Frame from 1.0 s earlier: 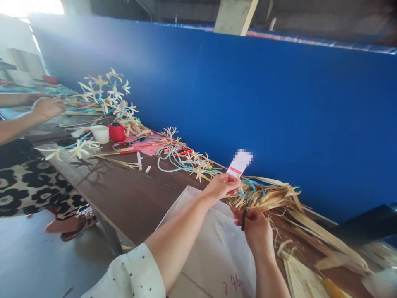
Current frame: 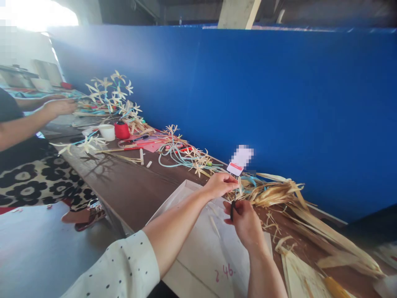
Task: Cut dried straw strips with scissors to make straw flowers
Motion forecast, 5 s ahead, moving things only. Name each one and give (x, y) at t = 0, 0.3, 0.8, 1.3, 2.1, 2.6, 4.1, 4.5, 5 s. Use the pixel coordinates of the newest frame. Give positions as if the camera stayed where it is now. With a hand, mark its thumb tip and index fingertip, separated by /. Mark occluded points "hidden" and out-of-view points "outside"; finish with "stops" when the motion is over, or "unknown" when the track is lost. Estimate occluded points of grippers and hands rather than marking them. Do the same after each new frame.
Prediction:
black-handled scissors: (233, 206) (233, 207) (235, 205) (235, 205) (255, 197) (257, 199) (268, 205) stops
small dried straw strip: (239, 187) (241, 187) (239, 185) (239, 186) (238, 183) (245, 185) (251, 195) stops
left hand: (240, 186)/(237, 185) (241, 187)/(239, 185) (239, 185)/(237, 184) (240, 186)/(238, 185) (239, 182)/(236, 182) (244, 188)/(243, 186) (249, 193)/(248, 194) (250, 191)/(248, 193) (251, 197)/(253, 195)
right hand: (227, 202)/(232, 206) (229, 202)/(232, 206) (230, 205)/(238, 204) (229, 204)/(238, 207) (246, 200)/(252, 195) (250, 198)/(257, 192) (262, 200)/(266, 198) (263, 201)/(267, 198) (258, 199)/(264, 197)

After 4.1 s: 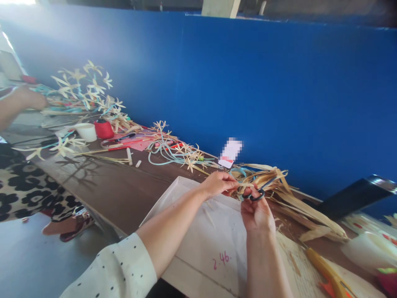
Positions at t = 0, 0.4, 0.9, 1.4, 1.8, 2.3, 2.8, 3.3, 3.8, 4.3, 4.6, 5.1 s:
black-handled scissors: (257, 193) (257, 193) (256, 192) (252, 192) (239, 190) (231, 191) (231, 192) (233, 191) (252, 192) (259, 194) (259, 194) (267, 196)
small dried straw strip: (242, 185) (242, 184) (244, 184) (242, 185) (233, 174) (228, 173) (228, 175) (229, 176) (229, 185) (222, 211) (223, 209) (209, 217)
left hand: (240, 184)/(238, 185) (241, 181)/(238, 183) (242, 187)/(243, 185) (240, 186)/(239, 186) (233, 173)/(232, 174) (229, 169)/(227, 171) (228, 171)/(227, 173) (229, 170)/(227, 173) (230, 184)/(229, 183) (224, 208)/(225, 207) (225, 207)/(227, 207) (223, 180)/(221, 182)
right hand: (252, 189)/(255, 186) (253, 190)/(256, 187) (248, 189)/(254, 185) (244, 188)/(252, 184) (237, 188)/(233, 185) (228, 191)/(225, 188) (228, 190)/(224, 193) (228, 190)/(227, 187) (245, 187)/(248, 185) (254, 188)/(253, 188) (253, 188)/(252, 188) (261, 190)/(259, 191)

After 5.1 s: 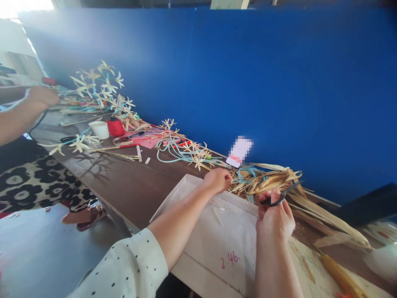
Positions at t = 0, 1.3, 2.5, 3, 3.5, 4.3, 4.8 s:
black-handled scissors: (279, 198) (271, 195) (260, 193) (256, 190) (262, 190) (233, 195) (241, 191)
pointed dried straw strip: hidden (252, 190) (246, 190) (247, 178) (239, 177) (221, 157) (233, 168)
left hand: (232, 179)/(230, 181) (256, 190)/(253, 190) (246, 187)/(245, 190) (248, 183)/(244, 186) (244, 180)/(241, 181) (224, 156)/(222, 160) (235, 165)/(234, 168)
right hand: (273, 191)/(271, 192) (263, 189)/(266, 189) (252, 189)/(258, 184) (246, 190)/(254, 179) (254, 187)/(258, 181) (226, 192)/(224, 187) (234, 189)/(234, 183)

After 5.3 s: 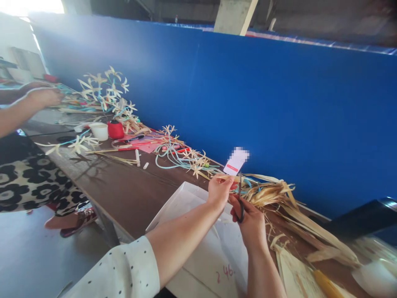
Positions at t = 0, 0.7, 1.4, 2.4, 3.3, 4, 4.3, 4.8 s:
black-handled scissors: (240, 203) (257, 204) (259, 203) (252, 202) (250, 202) (251, 203) (253, 203) (245, 203)
pointed dried straw strip: (233, 179) (243, 189) (240, 190) (241, 188) (236, 193) (238, 188) (236, 191) (237, 187)
left hand: (234, 176)/(232, 177) (246, 192)/(243, 193) (240, 191)/(239, 190) (245, 191)/(239, 193) (243, 188)/(237, 190) (240, 184)/(238, 190) (236, 181)/(233, 187) (241, 182)/(238, 188)
right hand: (234, 199)/(231, 195) (248, 199)/(253, 190) (248, 198)/(252, 191) (242, 199)/(247, 189) (240, 200)/(242, 191) (240, 200)/(243, 190) (241, 199)/(245, 189) (234, 202)/(237, 188)

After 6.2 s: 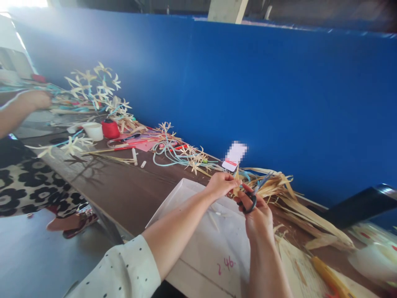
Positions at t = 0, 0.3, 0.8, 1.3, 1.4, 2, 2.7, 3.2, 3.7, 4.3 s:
black-handled scissors: (253, 195) (252, 196) (249, 196) (232, 198) (240, 197) (253, 196) (257, 196) (253, 195) (235, 199) (229, 200)
pointed dried straw strip: (237, 181) (236, 182) (235, 183) (219, 163) (223, 166) (237, 179) (238, 178) (238, 177) (223, 164) (223, 166)
left hand: (241, 181)/(236, 186) (241, 180)/(235, 185) (237, 176)/(234, 184) (222, 160)/(220, 168) (226, 163)/(224, 171) (244, 177)/(239, 181) (241, 181)/(239, 181) (242, 180)/(239, 181) (225, 164)/(223, 168) (226, 163)/(224, 168)
right hand: (241, 193)/(244, 184) (240, 193)/(243, 184) (239, 192)/(240, 184) (225, 196)/(224, 189) (229, 194)/(231, 184) (242, 191)/(245, 183) (246, 192)/(253, 182) (241, 192)/(249, 182) (229, 196)/(225, 189) (221, 199)/(221, 191)

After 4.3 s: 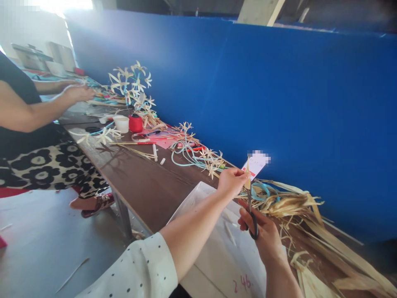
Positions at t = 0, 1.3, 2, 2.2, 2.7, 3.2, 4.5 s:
black-handled scissors: (251, 214) (251, 214) (253, 212) (254, 213) (254, 214) (257, 214) (261, 218)
pointed dried straw strip: (247, 176) (247, 176) (250, 180) (251, 181) (252, 182) (255, 185) (254, 190)
left hand: (252, 174)/(248, 179) (251, 175)/(248, 178) (250, 179)/(249, 187) (251, 181)/(249, 189) (252, 183)/(249, 190) (254, 186)/(252, 191) (255, 188)/(252, 189)
right hand: (243, 211)/(241, 202) (242, 211)/(242, 203) (244, 211)/(244, 204) (245, 210)/(245, 203) (246, 211)/(245, 204) (249, 211)/(247, 204) (253, 213)/(248, 207)

